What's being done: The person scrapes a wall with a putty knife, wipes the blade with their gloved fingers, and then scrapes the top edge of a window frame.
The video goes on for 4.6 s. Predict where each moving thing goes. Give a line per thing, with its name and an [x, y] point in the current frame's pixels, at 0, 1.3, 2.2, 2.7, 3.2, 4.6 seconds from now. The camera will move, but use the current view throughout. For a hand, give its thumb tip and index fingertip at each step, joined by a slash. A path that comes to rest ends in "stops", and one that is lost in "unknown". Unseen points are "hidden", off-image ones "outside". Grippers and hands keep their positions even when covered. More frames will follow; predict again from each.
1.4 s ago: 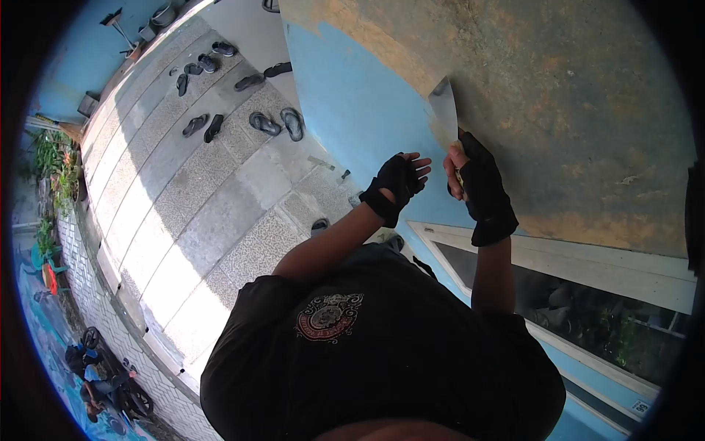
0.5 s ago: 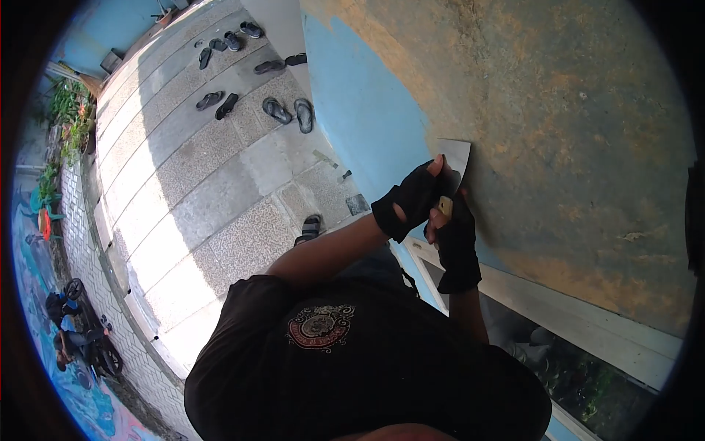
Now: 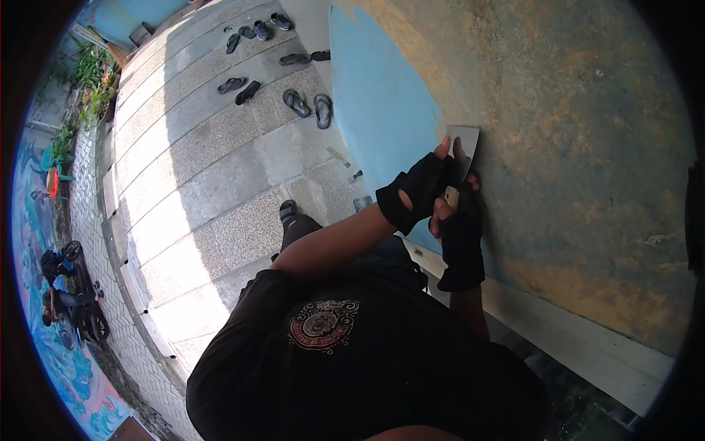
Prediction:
putty knife with wooden handle: [458, 170] [447, 149] [445, 153] [444, 156] [441, 154] [441, 140]
left hand: [444, 138]/[467, 167] [437, 111]/[451, 142] [439, 115]/[451, 151] [438, 116]/[451, 151] [438, 112]/[447, 150] [433, 101]/[446, 134]
right hand: [438, 199]/[440, 187] [421, 174]/[424, 175] [424, 172]/[427, 163] [422, 183]/[427, 172] [416, 173]/[423, 161] [416, 169]/[428, 157]

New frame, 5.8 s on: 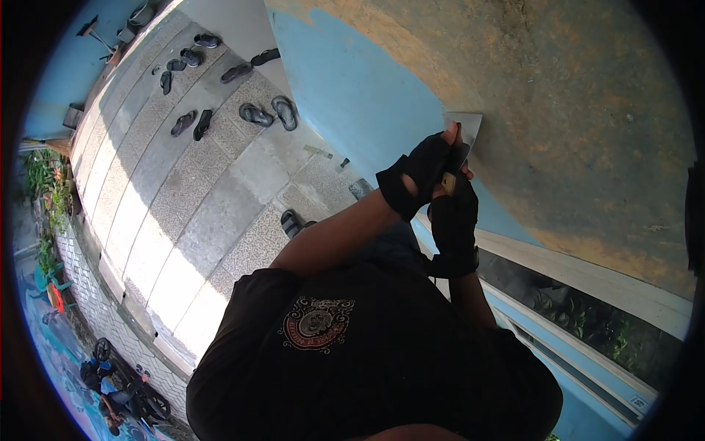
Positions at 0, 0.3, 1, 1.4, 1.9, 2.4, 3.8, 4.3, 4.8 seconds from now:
putty knife with wooden handle: [458, 155] [458, 161] [451, 149] [455, 157] [455, 158] [450, 156] [475, 166] [476, 166] [467, 157]
left hand: [449, 124]/[462, 161] [450, 128]/[461, 158] [444, 119]/[455, 146] [453, 124]/[459, 153] [453, 122]/[459, 156] [446, 125]/[454, 152] [460, 128]/[475, 157] [459, 125]/[477, 157] [451, 121]/[469, 153]
right hand: [438, 186]/[437, 179] [436, 185]/[436, 173] [428, 178]/[428, 167] [434, 177]/[435, 168] [432, 180]/[434, 169] [429, 181]/[430, 173] [454, 199]/[454, 195] [457, 198]/[458, 193] [447, 191]/[450, 184]

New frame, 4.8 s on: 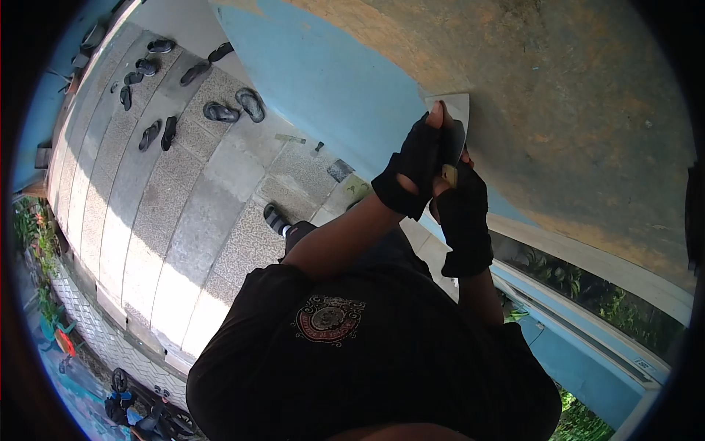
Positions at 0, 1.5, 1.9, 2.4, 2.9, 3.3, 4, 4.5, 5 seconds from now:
putty knife with wooden handle: [453, 144] [460, 163] [449, 146] [446, 146] [471, 172] [379, 163] [339, 216] [368, 292] [386, 269]
left hand: [433, 106]/[455, 139] [444, 121]/[462, 156] [432, 107]/[453, 139] [428, 104]/[447, 135] [376, 138]/[393, 153] [304, 139]/[317, 148] [250, 224]/[262, 233] [313, 288]/[317, 294] [317, 268]/[328, 272]
right hand: [434, 183]/[436, 174] [437, 195]/[437, 189] [435, 176]/[436, 166] [423, 168]/[420, 153] [466, 200]/[461, 196] [375, 193]/[378, 163] [336, 239]/[337, 213] [362, 315]/[369, 285] [375, 296]/[386, 262]

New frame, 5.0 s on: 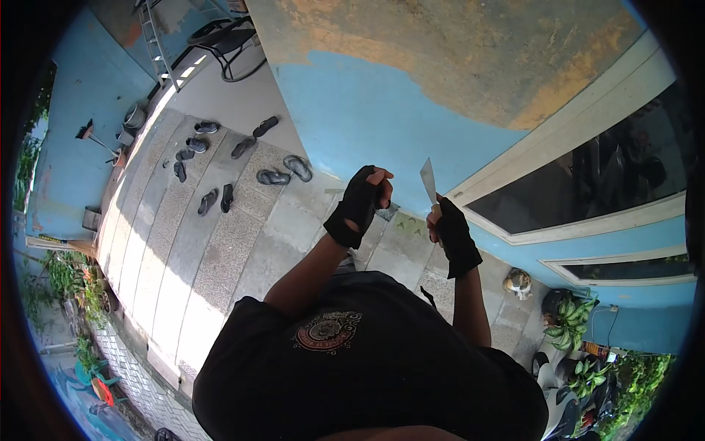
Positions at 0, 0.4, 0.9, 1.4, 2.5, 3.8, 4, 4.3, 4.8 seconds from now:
putty knife with wooden handle: [432, 193] [445, 169] [468, 137] [443, 117] [447, 117] stops
left hand: [379, 172]/[387, 179] [393, 151]/[401, 148] [433, 126]/[428, 99] [432, 125]/[417, 90] [427, 113]/[456, 130] [433, 104]/[453, 115] stops
right hand: [430, 214]/[431, 194] [441, 186]/[443, 169] [464, 156]/[465, 138] [446, 137]/[437, 124] [451, 135]/[450, 133] stops

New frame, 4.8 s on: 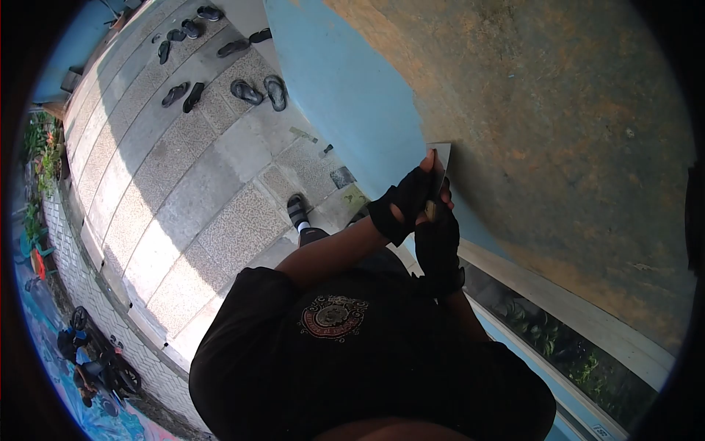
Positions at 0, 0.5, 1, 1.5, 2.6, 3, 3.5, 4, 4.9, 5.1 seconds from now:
putty knife with wooden handle: [436, 183] [432, 180] [431, 181] [427, 166] [422, 242] [393, 264] [391, 278] [351, 225] [441, 198] [441, 182]
left hand: [426, 149]/[440, 177] [424, 147]/[438, 174] [423, 144]/[432, 178] [416, 133]/[428, 165] [362, 225]/[355, 225] [317, 261]/[304, 263] [328, 277]/[324, 273] [287, 217]/[287, 212] [444, 231]/[439, 178] [448, 214]/[436, 167]
right hand: [421, 209]/[422, 198] [415, 205]/[418, 195] [413, 204]/[416, 196] [410, 197]/[412, 187] [396, 258]/[404, 239] [368, 286]/[380, 258] [363, 297]/[385, 270] [318, 238]/[333, 224] [427, 220]/[441, 190] [426, 207]/[432, 183]

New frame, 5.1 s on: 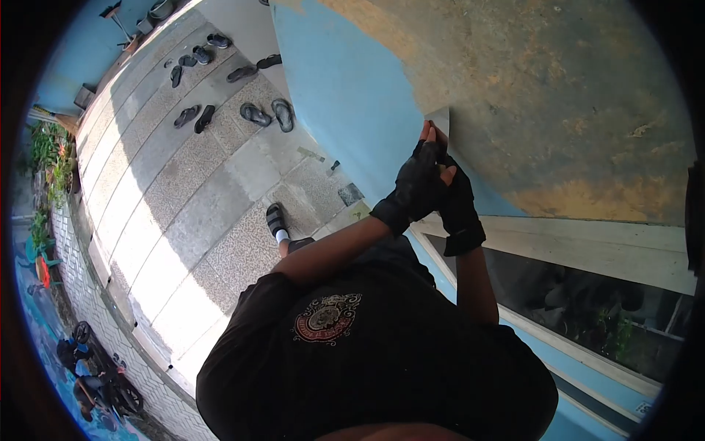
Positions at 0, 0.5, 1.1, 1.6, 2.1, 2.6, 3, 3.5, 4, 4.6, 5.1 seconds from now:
putty knife with wooden handle: [439, 144] [436, 141] [439, 138] [431, 129] [428, 131] [423, 128] [426, 135] [421, 127] [416, 120] [430, 159] [428, 142]
left hand: [451, 172]/[432, 128] [422, 125]/[429, 130] [422, 110]/[438, 131] [413, 104]/[435, 130] [415, 104]/[434, 130] [408, 102]/[428, 126] [412, 106]/[431, 137] [405, 96]/[424, 129] [400, 92]/[420, 121] [381, 135]/[399, 162] [358, 143]/[364, 160]
right hand: [429, 173]/[431, 152] [426, 162]/[420, 149] [426, 167]/[429, 149] [420, 161]/[419, 150] [416, 160]/[418, 146] [410, 153]/[412, 141] [411, 160]/[413, 152] [407, 156]/[411, 147] [403, 153]/[404, 146] [420, 185]/[422, 169] [430, 166]/[427, 155]

